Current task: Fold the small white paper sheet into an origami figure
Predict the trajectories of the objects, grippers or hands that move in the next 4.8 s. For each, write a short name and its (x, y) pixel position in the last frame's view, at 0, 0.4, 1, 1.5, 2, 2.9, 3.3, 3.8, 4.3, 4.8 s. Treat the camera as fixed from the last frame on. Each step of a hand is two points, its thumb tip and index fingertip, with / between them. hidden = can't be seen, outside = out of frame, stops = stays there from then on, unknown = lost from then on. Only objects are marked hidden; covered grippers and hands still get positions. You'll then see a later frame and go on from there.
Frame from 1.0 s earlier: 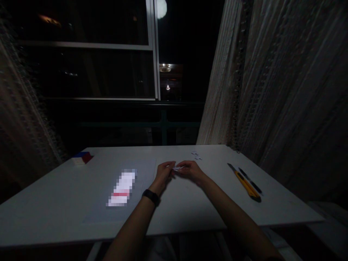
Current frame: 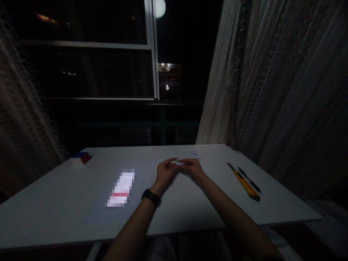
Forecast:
small white folded paper: (177, 163) (179, 164) (181, 168) stops
left hand: (180, 167)/(177, 159) (179, 167)/(178, 162) (180, 171)/(179, 166) (181, 171)/(180, 169) (181, 171)/(180, 166) (181, 172)/(180, 168) (181, 173)/(180, 171) (181, 172)/(180, 168) (180, 167)/(179, 163) (181, 169)/(179, 164)
right hand: (180, 167)/(179, 162) (180, 167)/(179, 163) (182, 171)/(181, 167) (182, 172)/(181, 167) (183, 171)/(181, 166) (183, 172)/(182, 167) (183, 174)/(182, 169) (181, 174)/(180, 169) stops

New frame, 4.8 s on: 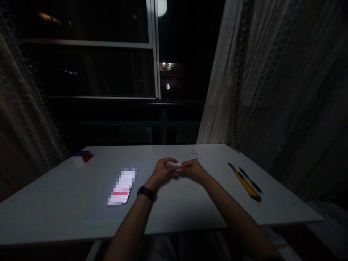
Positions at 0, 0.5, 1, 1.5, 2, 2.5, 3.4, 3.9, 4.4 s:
right hand: (179, 172)/(178, 169) (180, 171)/(180, 163) (179, 171)/(178, 169) (177, 167)/(179, 168) (178, 165)/(179, 167) (177, 164)/(179, 165) (178, 165)/(178, 165) (178, 165)/(181, 158) (175, 166)/(176, 164)

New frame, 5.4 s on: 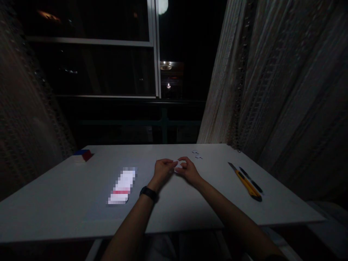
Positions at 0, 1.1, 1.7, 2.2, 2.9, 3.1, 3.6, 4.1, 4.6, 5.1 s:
left hand: (178, 163)/(175, 164) (182, 170)/(177, 166) (182, 170)/(176, 164) (181, 170)/(177, 164) (180, 169)/(176, 163) (180, 169)/(177, 163) (181, 170)/(178, 164) (181, 169)/(176, 162) (180, 169)/(173, 162) (179, 163)/(178, 163)

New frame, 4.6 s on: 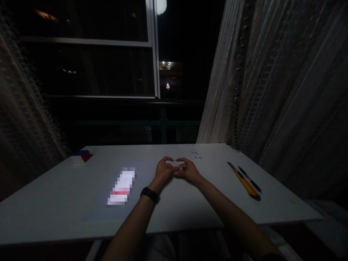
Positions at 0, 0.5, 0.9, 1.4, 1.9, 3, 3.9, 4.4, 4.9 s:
left hand: (181, 169)/(173, 162) (179, 163)/(178, 163) (180, 164)/(178, 164) (180, 164)/(179, 167) (177, 161)/(177, 163) (181, 165)/(180, 163) (179, 162)/(180, 164) (177, 160)/(178, 162) (177, 161)/(178, 166)
right hand: (175, 175)/(176, 162) (180, 166)/(183, 158) (180, 164)/(182, 156) (182, 162)/(182, 155) (181, 164)/(181, 156) (181, 162)/(179, 158) (180, 162)/(181, 158) (179, 164)/(177, 160) (175, 169)/(177, 165)

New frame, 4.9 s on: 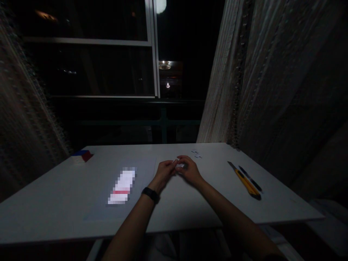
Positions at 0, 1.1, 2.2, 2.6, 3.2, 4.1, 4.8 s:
right hand: (176, 169)/(178, 165) (179, 167)/(176, 166) (179, 168)/(177, 166) (177, 168)/(178, 167) (178, 166)/(178, 166) (178, 167)/(178, 167) (179, 161)/(179, 163)

